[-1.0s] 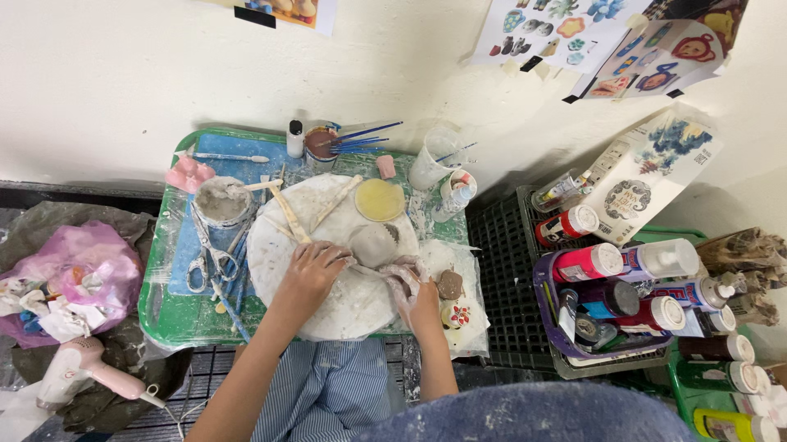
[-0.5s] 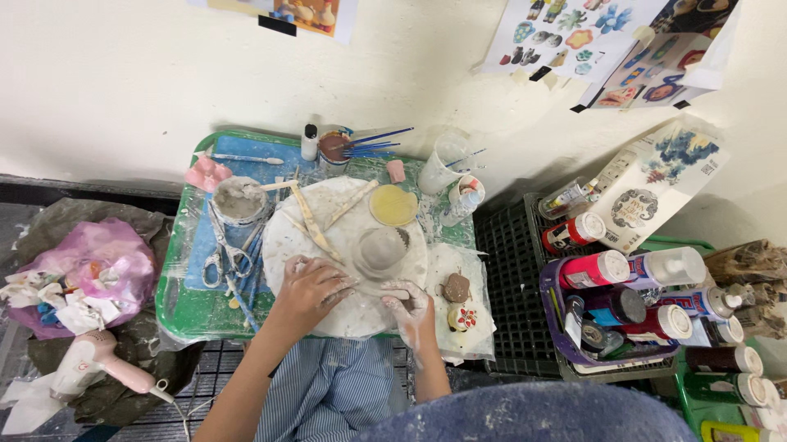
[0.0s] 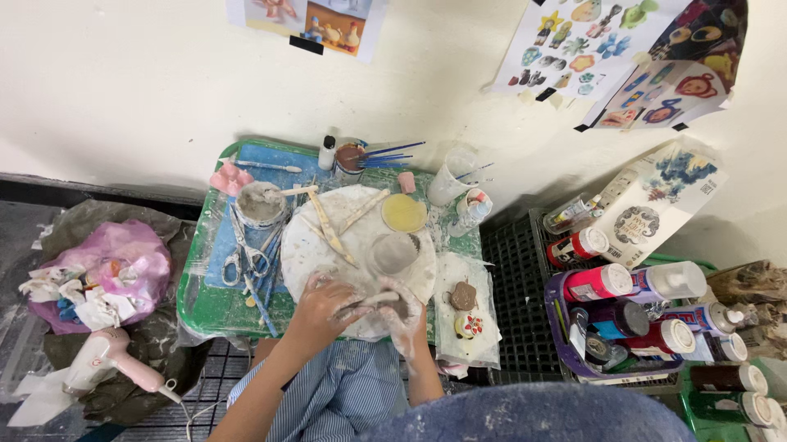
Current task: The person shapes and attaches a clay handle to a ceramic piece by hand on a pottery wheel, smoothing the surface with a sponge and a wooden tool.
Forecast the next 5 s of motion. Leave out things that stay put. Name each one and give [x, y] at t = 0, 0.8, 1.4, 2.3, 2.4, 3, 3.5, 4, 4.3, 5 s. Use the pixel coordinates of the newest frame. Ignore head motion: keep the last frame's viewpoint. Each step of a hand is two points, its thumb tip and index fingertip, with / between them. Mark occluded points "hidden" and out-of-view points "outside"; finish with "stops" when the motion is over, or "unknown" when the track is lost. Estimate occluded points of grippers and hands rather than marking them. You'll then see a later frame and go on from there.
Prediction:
rolled grey clay coil: [375, 300] [346, 296] hidden hidden hidden hidden [338, 291] [384, 286] [385, 280] [377, 293]
left hand: [365, 312]/[359, 298] [354, 304]/[349, 289] [345, 305]/[357, 245] [318, 315]/[341, 248] [304, 307]/[331, 242] [336, 282]/[346, 261] [317, 261]/[342, 243] [362, 280]/[359, 263] [355, 275]/[359, 260] [345, 274]/[355, 262]
right hand: [380, 307]/[380, 297] [374, 270]/[363, 245] [387, 279]/[379, 233] [380, 269]/[400, 222] [367, 289]/[378, 226] [364, 267]/[379, 222] [366, 311]/[364, 297] [408, 306]/[407, 292] [407, 301]/[409, 290] [400, 318]/[399, 306]

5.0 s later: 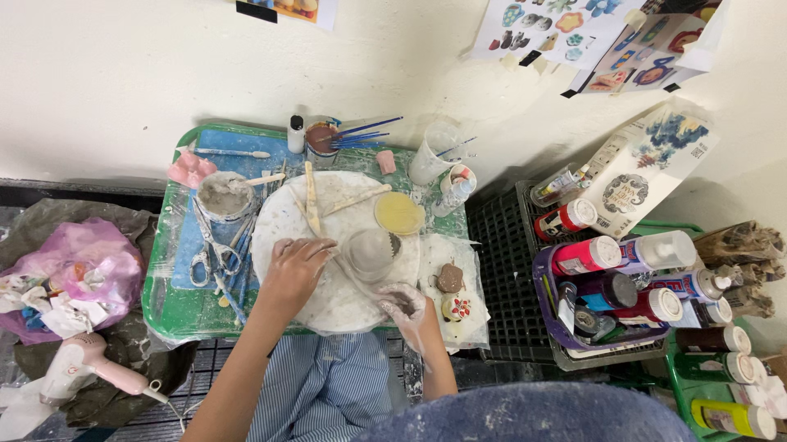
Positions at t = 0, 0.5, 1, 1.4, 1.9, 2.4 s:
rolled grey clay coil: [358, 281] [368, 289] [373, 295] [377, 286] [371, 280] [375, 269]
left hand: [322, 265]/[332, 252] [332, 292]/[332, 282] [350, 311]/[346, 297] [353, 308]/[349, 291] [336, 297]/[340, 284] [333, 278]/[342, 269]
right hand: [384, 305]/[382, 293] [397, 296]/[400, 280] [404, 288]/[406, 278] [413, 282]/[412, 271] [412, 279]/[415, 272] [410, 267]/[414, 262]

